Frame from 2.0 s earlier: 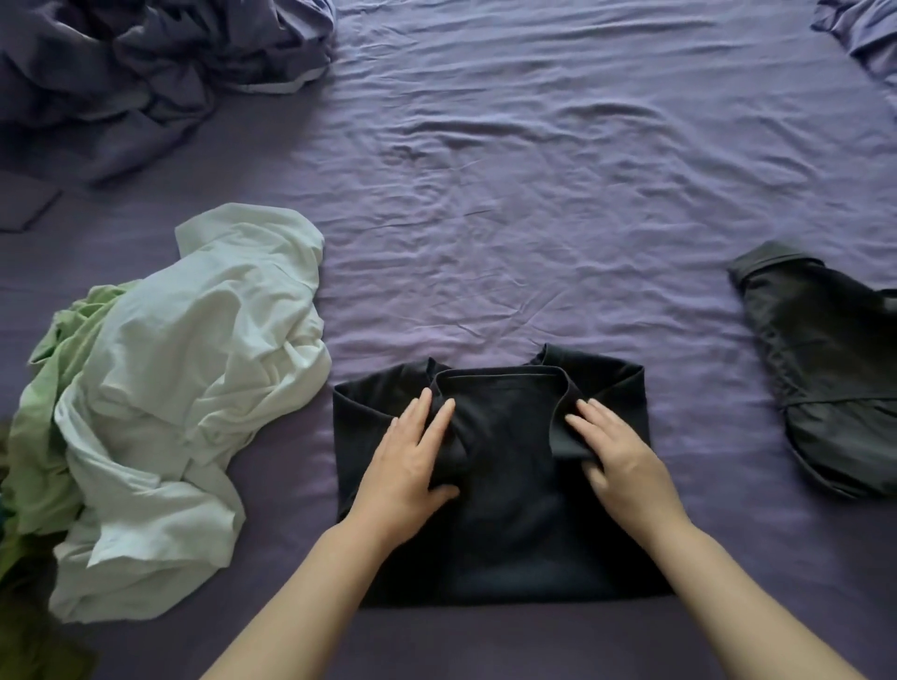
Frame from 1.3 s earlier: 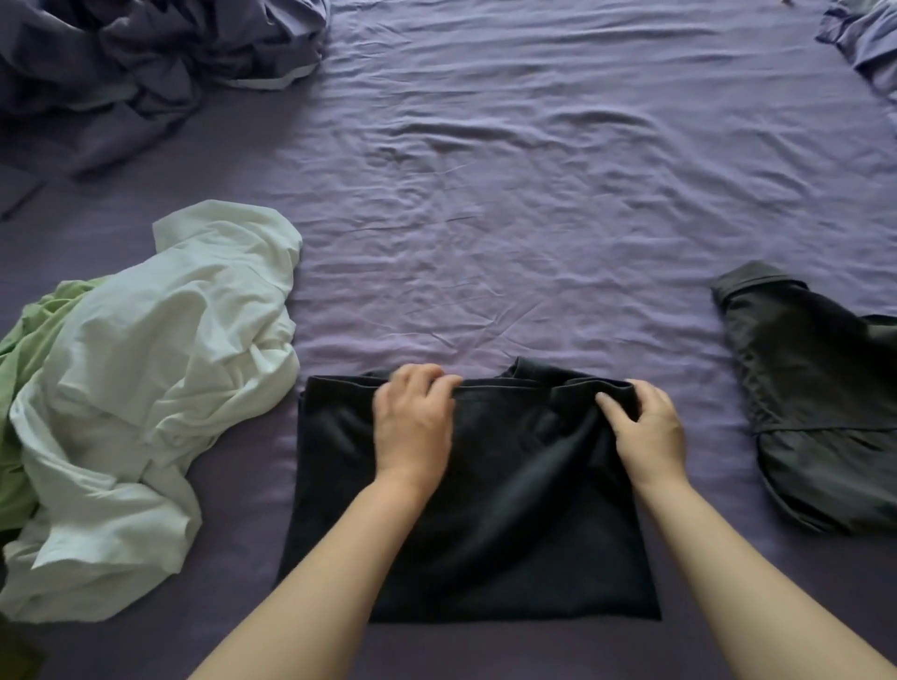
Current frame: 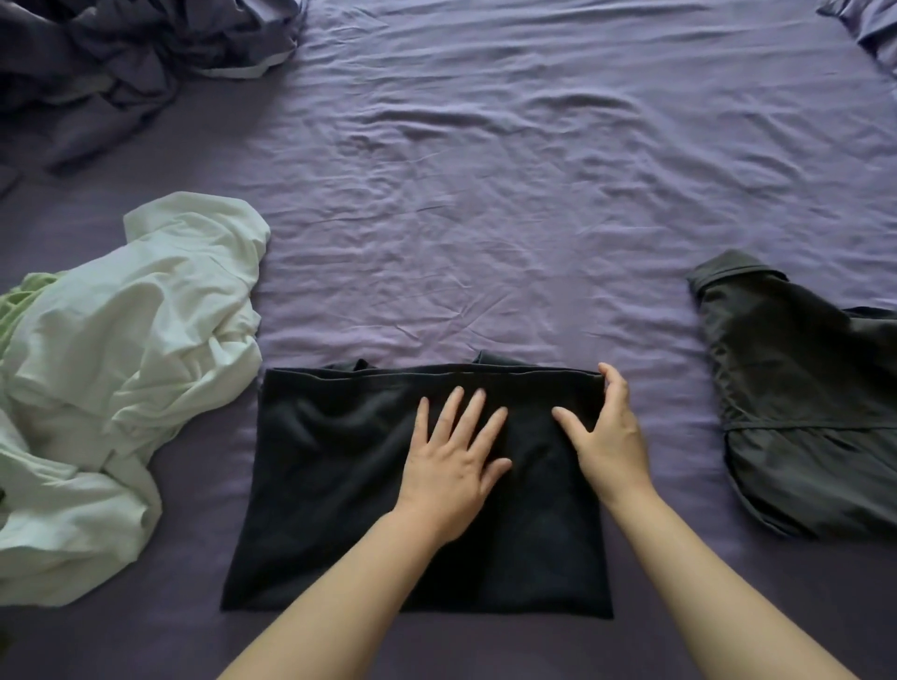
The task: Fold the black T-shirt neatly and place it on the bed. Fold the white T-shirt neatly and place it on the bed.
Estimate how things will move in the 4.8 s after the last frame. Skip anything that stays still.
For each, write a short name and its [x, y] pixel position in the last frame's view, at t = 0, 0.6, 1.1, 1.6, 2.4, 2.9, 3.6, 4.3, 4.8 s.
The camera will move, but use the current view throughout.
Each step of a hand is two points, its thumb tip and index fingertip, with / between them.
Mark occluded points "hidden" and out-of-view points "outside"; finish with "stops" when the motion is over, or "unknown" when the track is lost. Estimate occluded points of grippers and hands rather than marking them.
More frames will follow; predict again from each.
black T-shirt: [425, 491] [317, 514] [307, 507] [286, 500] [466, 519] outside outside outside outside
left hand: [502, 455]/[495, 414] [410, 402]/[426, 401] [348, 468]/[342, 391] [281, 461]/[256, 441] [420, 437]/[421, 414] [832, 448]/[846, 357] [819, 455]/[760, 414] [426, 587]/[410, 557] [1, 564]/outside
right hand: [555, 409]/[601, 364] [438, 436]/[438, 380] [398, 476]/[404, 418] [370, 470]/[428, 427] [560, 450]/[570, 438] outside outside [506, 533]/[505, 491] [120, 531]/[148, 483]

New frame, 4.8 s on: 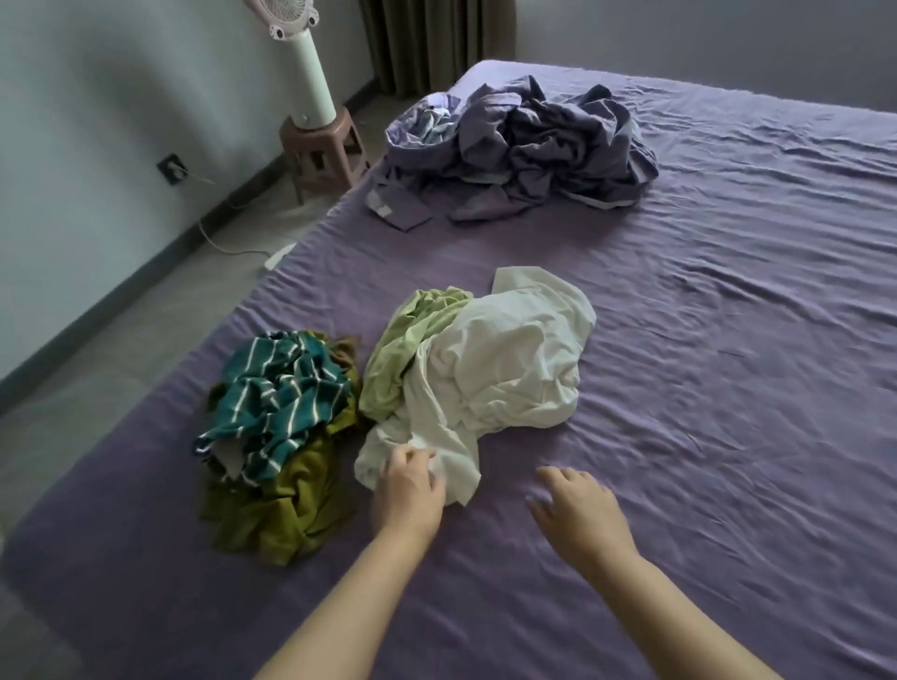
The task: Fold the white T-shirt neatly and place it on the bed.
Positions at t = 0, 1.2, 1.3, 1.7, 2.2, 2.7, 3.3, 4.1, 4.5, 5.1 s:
white T-shirt: [476, 379] [762, 423] outside hidden hidden hidden hidden hidden hidden hidden
right hand: [527, 487]/[534, 463] outside unknown

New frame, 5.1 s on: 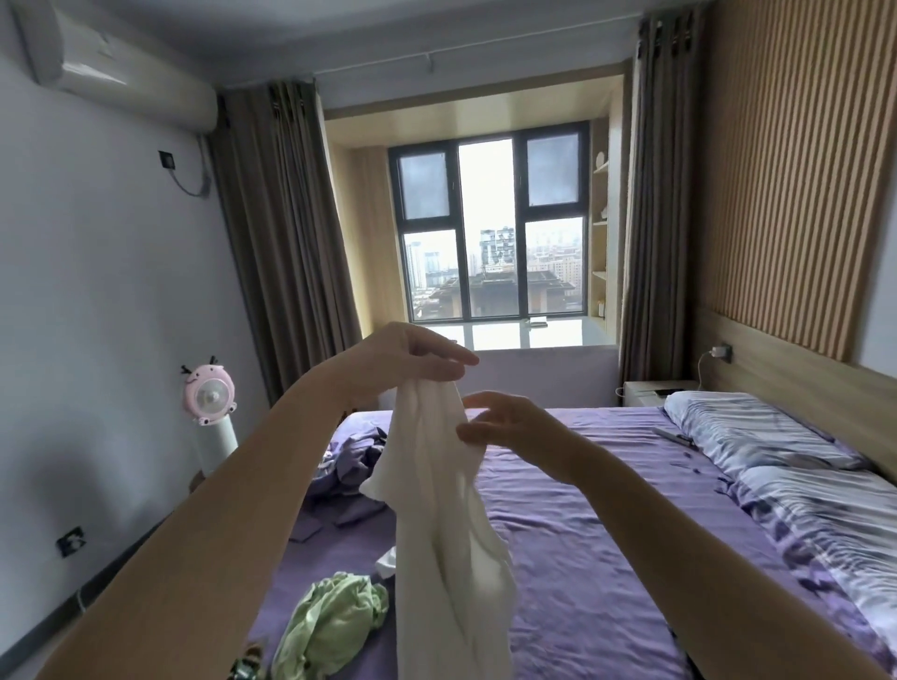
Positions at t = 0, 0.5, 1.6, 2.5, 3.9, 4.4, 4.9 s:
white T-shirt: [448, 540] [459, 565] [366, 652] outside [485, 666] [503, 665] [517, 662]
left hand: [460, 371]/[475, 361] [437, 385]/[417, 415] [320, 435]/[322, 441] [357, 510]/[347, 526] [464, 612]/[462, 608] [534, 660]/[545, 663] outside/[569, 648]
right hand: [461, 424]/[451, 416] [467, 458]/[467, 442] [493, 466]/[496, 466] [539, 508]/[533, 507] [550, 639]/[553, 624] outside outside/[621, 662]

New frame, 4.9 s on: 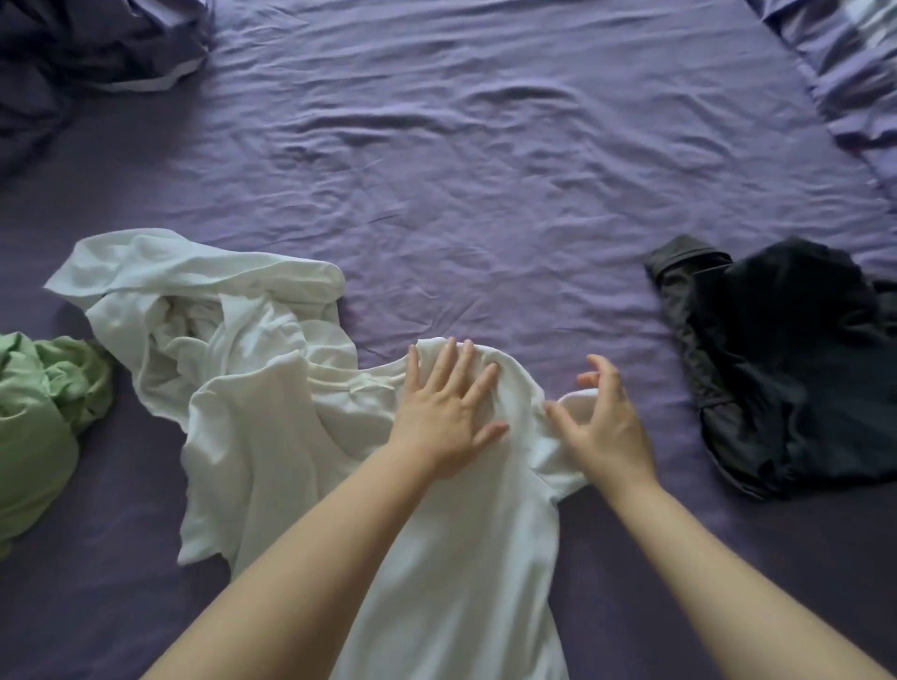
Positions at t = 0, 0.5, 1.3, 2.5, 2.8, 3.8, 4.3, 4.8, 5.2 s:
white T-shirt: [406, 526] [427, 518] [70, 541] [70, 541] [70, 541] [333, 587] [375, 545] [413, 558] [413, 558]
crumpled white garment: [203, 308] [203, 308] [203, 308] [161, 311] [81, 342] outside stops
left hand: [505, 413]/[494, 353] [453, 344]/[454, 325] [246, 420]/[206, 367] [136, 337]/[82, 331] [5, 336]/[3, 306] [161, 482]/[152, 444] [172, 455]/[124, 480] [206, 534]/[227, 502] [247, 634]/[234, 568]
right hand: [550, 402]/[586, 359] [587, 407]/[589, 371] [363, 455]/[368, 406] [115, 325]/[175, 268] [16, 343]/outside [254, 461]/[246, 438] [181, 509]/[221, 425] [241, 538]/[274, 473] [331, 636]/[366, 545]

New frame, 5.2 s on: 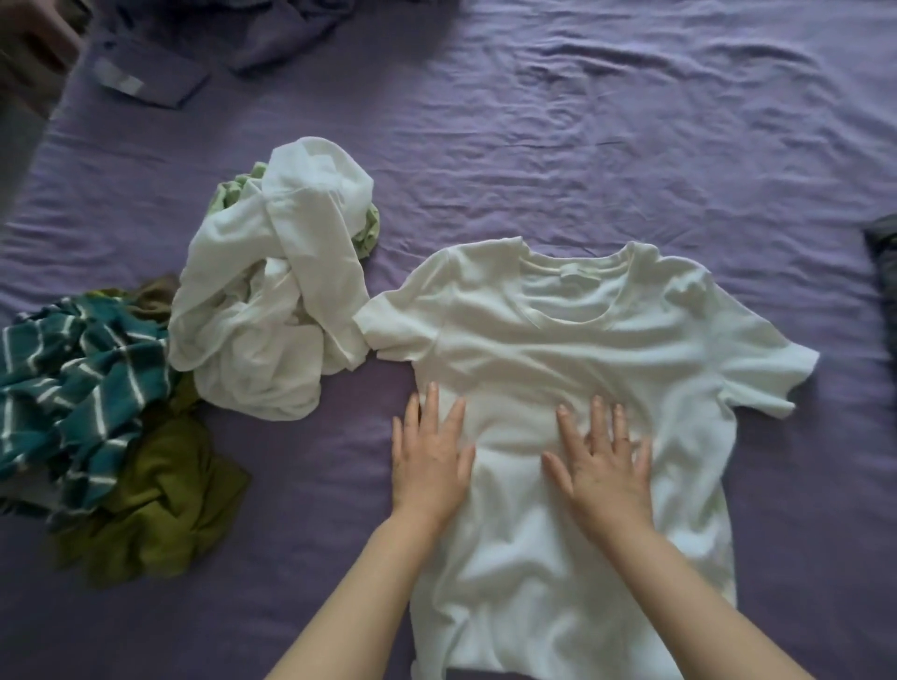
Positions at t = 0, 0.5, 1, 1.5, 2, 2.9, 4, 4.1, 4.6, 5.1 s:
white T-shirt: [575, 449] [579, 464] [579, 501] [574, 503] [550, 494] [551, 500] [550, 473] [548, 472] [545, 462] [531, 448]
left hand: [467, 439]/[458, 390] [464, 586]/[457, 592] [419, 651]/[418, 646] [433, 642]/[440, 610] [641, 662]/[665, 630] [640, 649]/[655, 589] outside outside outside [655, 641]/[675, 615]
right hand: [545, 453]/[562, 404] [523, 602]/[530, 574] outside/[485, 598] outside/[528, 655] outside/[719, 622] outside/[749, 646] outside/[790, 637] outside/[783, 630] outside [737, 672]/[727, 612]

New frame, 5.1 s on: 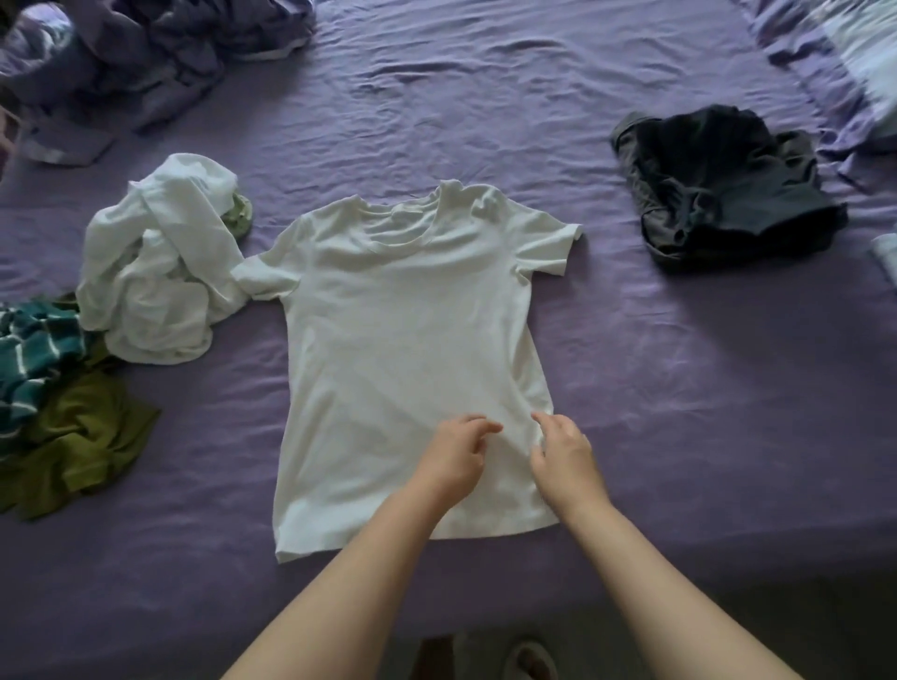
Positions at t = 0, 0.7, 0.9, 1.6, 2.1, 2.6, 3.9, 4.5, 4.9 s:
white T-shirt: [411, 367] [411, 367] [408, 345] [402, 312] [407, 305] [407, 315] [400, 282] [390, 282] [409, 308]
left hand: [476, 438]/[497, 423] [505, 294]/[506, 259] [511, 251]/[504, 225] [492, 183]/[497, 180] [520, 212]/[502, 188] [484, 236]/[468, 221] [274, 240]/[267, 246] [287, 240]/[304, 228] [346, 288]/[332, 250]
right hand: [538, 443]/[534, 410] [536, 301]/[553, 281] [532, 252]/[568, 234] [554, 219]/[584, 194] [550, 223]/[576, 188] [508, 237]/[502, 229] [319, 268]/[331, 249] [336, 239]/[342, 229] [357, 304]/[367, 299]

